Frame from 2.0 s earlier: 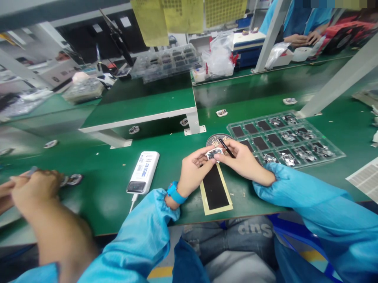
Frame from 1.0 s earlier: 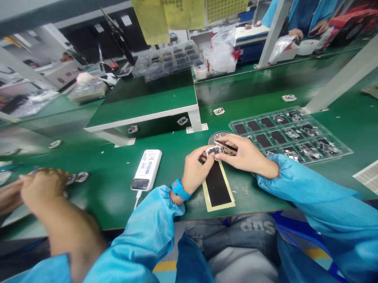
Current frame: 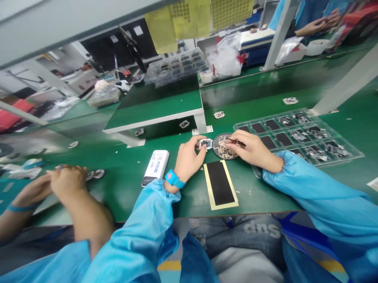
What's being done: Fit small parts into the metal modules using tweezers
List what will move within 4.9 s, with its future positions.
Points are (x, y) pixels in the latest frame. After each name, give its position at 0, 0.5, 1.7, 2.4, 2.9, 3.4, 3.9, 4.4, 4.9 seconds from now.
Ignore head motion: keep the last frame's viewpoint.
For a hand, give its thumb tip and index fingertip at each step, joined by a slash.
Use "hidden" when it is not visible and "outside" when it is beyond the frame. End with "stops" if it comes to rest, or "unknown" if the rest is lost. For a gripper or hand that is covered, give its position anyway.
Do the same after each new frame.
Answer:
black tweezers: (235, 142) (234, 152) (240, 135) (231, 148) (235, 146) (233, 149) (236, 146) (233, 152) (232, 153)
small white and silver module: (206, 144) (222, 152) hidden (159, 132) stops
small white and silver module: (184, 123) (184, 123) hidden (210, 161) (211, 164) stops
left hand: (207, 148)/(209, 140) (221, 155)/(224, 148) unknown
right hand: (228, 147)/(226, 146) (227, 155)/(223, 151) (232, 143)/(236, 147) (221, 155)/(225, 153) (223, 153)/(226, 151) (223, 157)/(225, 153) (225, 153)/(227, 152) (222, 159)/(221, 158) (221, 160)/(221, 159)

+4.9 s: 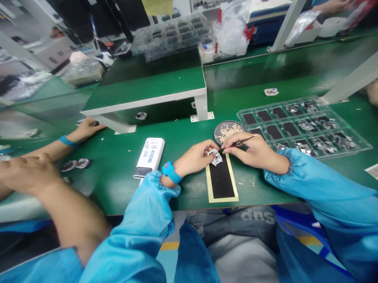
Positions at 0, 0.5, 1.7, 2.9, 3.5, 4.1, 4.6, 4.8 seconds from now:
black tweezers: (239, 142) (236, 147) (304, 88) (288, 94) (247, 130) (237, 135) stops
small white and silver module: (215, 156) (215, 156) (216, 152) (218, 158) (218, 146) (223, 143) stops
small circuit board: hidden hidden (267, 113) (278, 105) (229, 142) (223, 142) stops
left hand: (215, 155)/(219, 152) (214, 158)/(219, 153) (220, 154)/(221, 145) (227, 152)/(218, 152) (214, 135)/(220, 139) (219, 141)/(223, 134) (227, 152)/(224, 134) (226, 150)/(224, 134)
right hand: (226, 150)/(225, 149) (226, 155)/(223, 152) (302, 83)/(287, 98) (279, 103)/(282, 103) (237, 139)/(238, 144) (229, 142)/(237, 150) stops

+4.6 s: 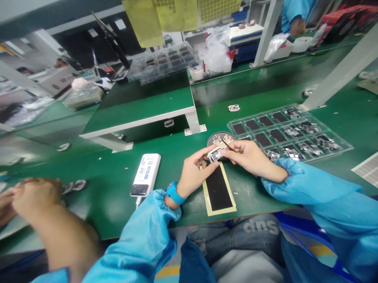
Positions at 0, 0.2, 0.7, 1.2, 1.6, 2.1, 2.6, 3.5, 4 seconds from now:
black tweezers: (228, 145) (228, 147) (228, 149) (231, 152) (228, 149) (228, 149) (226, 149) (226, 161) (228, 158)
small white and silver module: (214, 155) (215, 154) (217, 155) (219, 155) (218, 154) (220, 155) (216, 156) (217, 160) (218, 162)
left hand: (219, 164)/(215, 146) (218, 162)/(215, 147) (218, 161)/(217, 147) (212, 159)/(217, 150) (220, 160)/(218, 149) (220, 161)/(219, 153) (218, 160)/(217, 153) (216, 165)/(221, 157) (217, 162)/(220, 158)
right hand: (219, 152)/(231, 160) (219, 153)/(229, 159) (219, 157)/(220, 148) (221, 159)/(221, 149) (218, 156)/(217, 154) (216, 160)/(224, 161) (216, 159)/(220, 160) (224, 163)/(217, 162) (226, 159)/(221, 160)

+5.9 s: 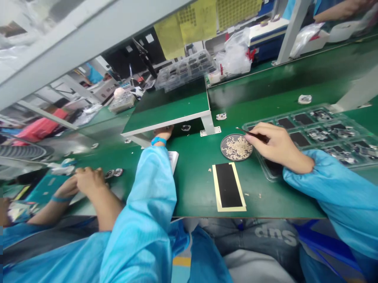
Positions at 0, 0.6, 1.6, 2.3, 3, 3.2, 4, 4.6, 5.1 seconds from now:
black tweezers: (255, 135) (244, 146) (255, 141) (255, 147) (252, 154) (251, 154) (249, 158) (257, 160) (251, 152)
small white and silver module: hidden (214, 156) (218, 161) (222, 160) (220, 161) (220, 161) (220, 161) (224, 156) (224, 156)
left hand: (178, 127)/(172, 127) (217, 165)/(216, 151) (222, 163)/(217, 157) (226, 158)/(224, 154) (227, 158)/(221, 157) (227, 158)/(221, 157) (226, 158)/(220, 157) (222, 154)/(220, 153) (222, 154)/(219, 153)
right hand: (247, 137)/(248, 141) (234, 156)/(234, 154) (239, 149)/(242, 147) (238, 154)/(239, 152) (235, 159)/(236, 157) (235, 159)/(235, 157) (234, 162)/(233, 160) (238, 161)/(235, 159) (235, 157)/(236, 155)

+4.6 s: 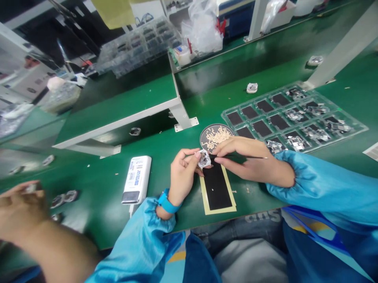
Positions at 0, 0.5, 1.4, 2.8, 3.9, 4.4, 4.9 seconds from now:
black tweezers: (242, 157) (234, 147) (306, 64) (223, 154) (222, 149) (223, 144) (224, 143)
small white and silver module: (203, 159) (203, 159) (199, 154) (210, 177) (203, 159) (205, 157) (204, 155)
small circuit board: hidden hidden hidden (211, 160) (204, 158) (206, 156) (205, 155)
left hand: (201, 153)/(199, 152) (201, 154)/(199, 152) (204, 158)/(194, 147) (212, 163)/(211, 169) (197, 156)/(205, 148) (201, 160)/(205, 147) (208, 162)/(204, 145)
right hand: (220, 161)/(217, 160) (217, 156)/(218, 154) (293, 77)/(292, 80) (212, 162)/(203, 150) (210, 163)/(214, 166) (210, 158)/(216, 165) (209, 155)/(216, 163)

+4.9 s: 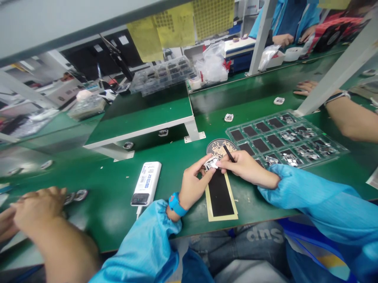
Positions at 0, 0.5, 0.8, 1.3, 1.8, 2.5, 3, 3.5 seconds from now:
black tweezers: (229, 154) (227, 152) (226, 154) (226, 154) (225, 156) (226, 157) (224, 159) (225, 161)
left hand: (214, 170)/(211, 155) (216, 169)/(212, 155) (215, 170)/(211, 154) (216, 170)/(214, 155) (215, 168)/(215, 157) (215, 169)/(215, 163) stops
right hand: (216, 163)/(221, 171) (217, 165)/(219, 157) (217, 167)/(215, 156) (216, 166)/(214, 157) (215, 166)/(213, 165) (214, 167)/(217, 166) (218, 165)/(214, 159) (220, 166)/(216, 162)

